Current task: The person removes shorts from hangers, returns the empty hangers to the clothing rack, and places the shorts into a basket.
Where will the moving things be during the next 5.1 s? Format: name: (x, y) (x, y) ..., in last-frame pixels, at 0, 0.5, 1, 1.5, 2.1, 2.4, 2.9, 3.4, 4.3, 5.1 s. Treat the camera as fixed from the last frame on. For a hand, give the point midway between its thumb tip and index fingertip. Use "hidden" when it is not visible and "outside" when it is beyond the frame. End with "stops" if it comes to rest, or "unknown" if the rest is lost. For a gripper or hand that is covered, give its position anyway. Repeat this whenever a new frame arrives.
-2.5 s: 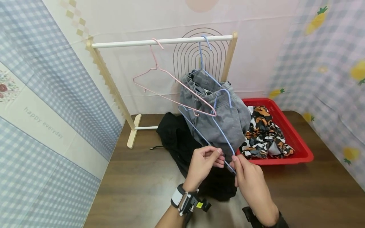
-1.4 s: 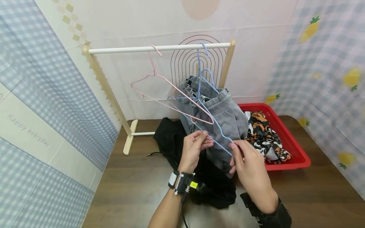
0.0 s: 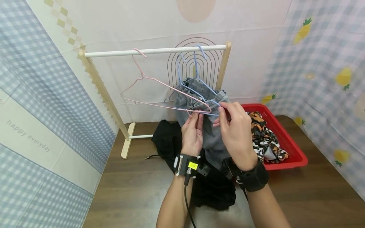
blue wire hanger: (188, 95) (187, 88) (187, 83) (187, 90) (182, 94) (180, 94) (175, 94) (176, 94) (181, 94) (181, 94)
left hand: (197, 111) (198, 106) (199, 103) (201, 108) (195, 114) (192, 115) (187, 113) (190, 115) (198, 119) (188, 126)
right hand: (220, 107) (220, 103) (220, 102) (222, 115) (214, 124) (211, 126) (206, 124) (209, 125) (224, 137) (218, 160)

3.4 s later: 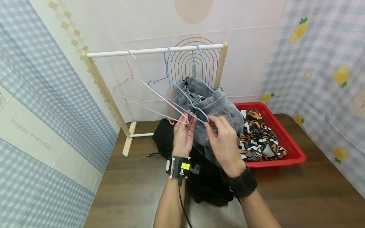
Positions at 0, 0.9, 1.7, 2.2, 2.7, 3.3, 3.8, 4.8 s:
black shorts: (201, 167) (201, 167) (201, 167) (193, 158) (192, 155) (191, 156) (185, 157) (185, 166)
left hand: (189, 112) (196, 117) (187, 124) (181, 126) (180, 128) (184, 138) (183, 144) (183, 159)
right hand: (207, 121) (222, 133) (217, 157) (213, 169) (208, 177) (209, 184) (208, 186) (198, 182)

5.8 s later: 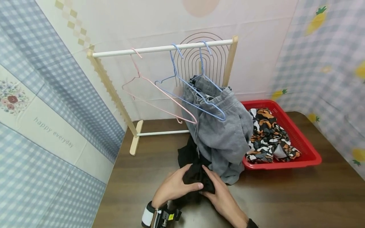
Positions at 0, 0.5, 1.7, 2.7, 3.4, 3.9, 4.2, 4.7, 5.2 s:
black shorts: (196, 173) (203, 183) (261, 202) (291, 177) (302, 163) (301, 152) (298, 143) (287, 130) (281, 134)
left hand: (201, 173) (206, 179) (248, 190) (285, 192) (287, 174) (286, 166) (282, 158) (267, 148) (270, 152)
right hand: (202, 178) (208, 184) (246, 192) (286, 184) (296, 160) (296, 143) (291, 134) (271, 131) (265, 143)

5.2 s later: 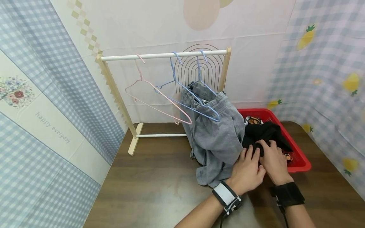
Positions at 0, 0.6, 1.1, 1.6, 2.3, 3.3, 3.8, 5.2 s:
gray shorts: (215, 132) (215, 132) (215, 132) (215, 132) (215, 132) (215, 132) (215, 132) (208, 128)
left hand: (261, 155) (260, 162) (260, 159) (262, 157) (259, 153) (253, 146) (245, 139) (239, 131)
right hand: (257, 148) (257, 156) (257, 154) (262, 148) (257, 143) (249, 128) (239, 116) (226, 113)

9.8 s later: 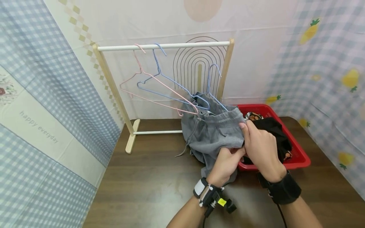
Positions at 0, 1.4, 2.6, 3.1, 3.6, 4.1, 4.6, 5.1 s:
gray shorts: (213, 133) (219, 148) (227, 170) (225, 175) (228, 182) (227, 179) (225, 180) (219, 181)
blue wire hanger: (213, 100) (222, 127) (225, 143) (219, 151) (218, 156) (222, 157) (224, 159) (226, 164)
left hand: (248, 145) (238, 177) (203, 146) (189, 133) (183, 134) (180, 143) stops
right hand: (245, 131) (256, 172) (263, 194) (263, 200) (274, 199) (272, 186) (258, 177) (234, 167)

